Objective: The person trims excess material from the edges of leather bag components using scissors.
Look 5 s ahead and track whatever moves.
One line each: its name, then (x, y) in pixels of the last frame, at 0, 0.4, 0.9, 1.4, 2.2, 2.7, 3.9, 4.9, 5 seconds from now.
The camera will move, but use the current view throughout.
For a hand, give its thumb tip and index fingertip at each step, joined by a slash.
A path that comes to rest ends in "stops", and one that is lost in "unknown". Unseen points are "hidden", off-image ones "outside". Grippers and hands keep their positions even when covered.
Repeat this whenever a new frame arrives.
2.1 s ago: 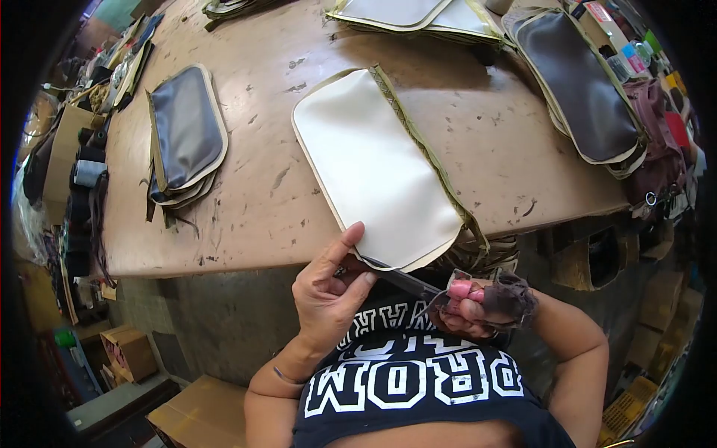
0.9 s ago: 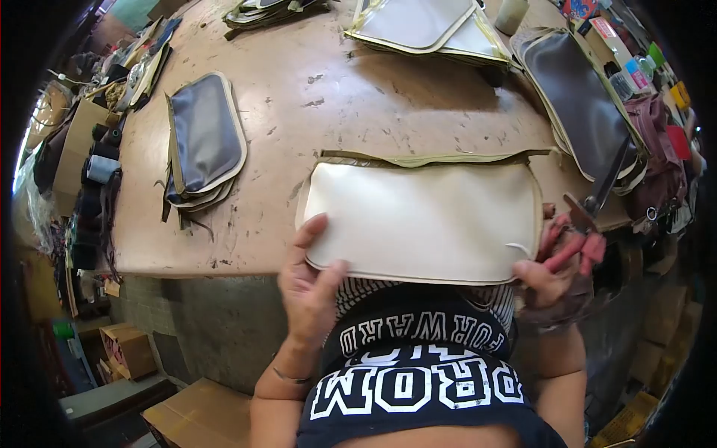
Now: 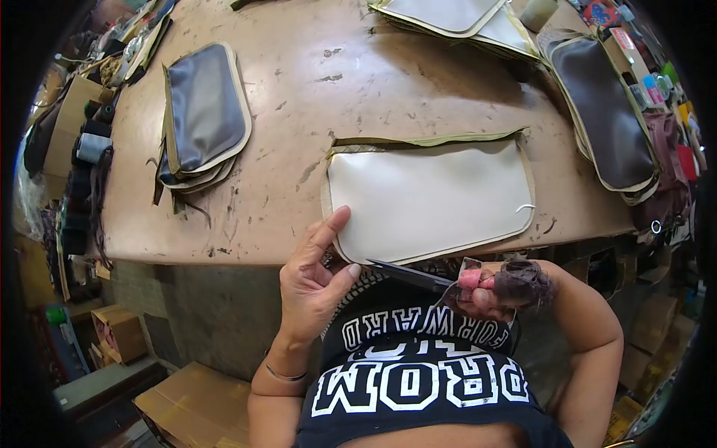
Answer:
cream leather pouch with olive zipper: (429, 200) (426, 201) (432, 205) (436, 209) (435, 211) (370, 157) (427, 196) (432, 195) (434, 196)
scissors with pink cloth-wrapped handles: (450, 286) (439, 282) (440, 295) (444, 306) (467, 345) (479, 329) (468, 317) (471, 310) (471, 312)
left hand: (358, 268)/(343, 210) (358, 268)/(345, 209) (357, 277)/(352, 220) (368, 283)/(357, 228) (354, 283)/(359, 242) (272, 221)/(249, 181) (391, 297)/(385, 247) (393, 297)/(392, 247) (394, 296)/(393, 246)
right hand: (466, 298)/(476, 312) (456, 295)/(469, 306) (458, 323)/(465, 319) (470, 321)/(475, 331) (487, 373)/(500, 347) (491, 366)/(495, 337) (495, 347)/(489, 336) (486, 338)/(509, 331) (491, 338)/(501, 337)

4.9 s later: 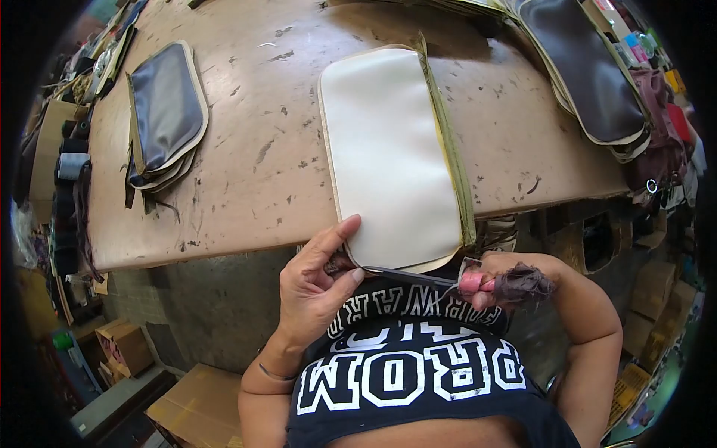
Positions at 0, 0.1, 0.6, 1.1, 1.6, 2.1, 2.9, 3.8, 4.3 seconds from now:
cream leather pouch with olive zipper: (392, 159) (393, 160) (414, 161) (425, 163) (432, 161) (437, 161) (437, 161) (442, 160) (444, 163)
scissors with pink cloth-wrapped handles: (450, 283) (451, 285) (467, 294) (478, 296) (491, 304) (489, 301) (491, 292) (484, 302) (552, 237)
left hand: (361, 274)/(353, 219) (361, 273)/(353, 218) (398, 277)/(386, 217) (411, 277)/(395, 218) (412, 271)/(405, 219) (418, 269)/(412, 219) (417, 268)/(407, 218) (426, 267)/(427, 220) (457, 264)/(451, 246)
right hand: (469, 314)/(497, 304) (474, 314)/(489, 311) (499, 312)/(474, 321) (510, 314)/(491, 324) (518, 336)/(506, 323) (520, 322)/(506, 325) (510, 324)/(525, 318) (490, 329)/(507, 328) (497, 282)/(505, 249)

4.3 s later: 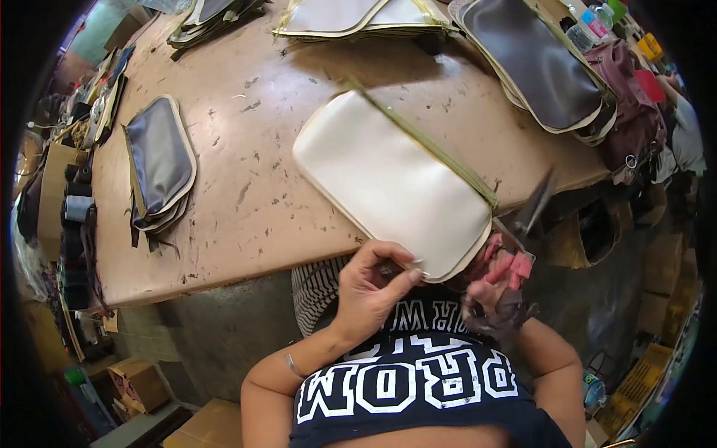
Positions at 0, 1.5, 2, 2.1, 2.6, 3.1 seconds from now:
cream leather pouch with olive zipper: (394, 184) (355, 187) (357, 190) (361, 191) (368, 197) (375, 197)
scissors with pink cloth-wrapped handles: (515, 235) (392, 264) (384, 275) (386, 278) (385, 297) (384, 301)
left hand: (416, 273)/(408, 258) (305, 260)/(287, 217) (309, 266)/(291, 220) (317, 271)/(296, 224) (321, 276)/(298, 227) (326, 278)/(301, 231)
right hand: (462, 286)/(470, 255) (404, 282)/(437, 280) (385, 289)/(434, 292) (393, 294)/(438, 300) (395, 315)/(417, 328) (402, 309)/(425, 338)

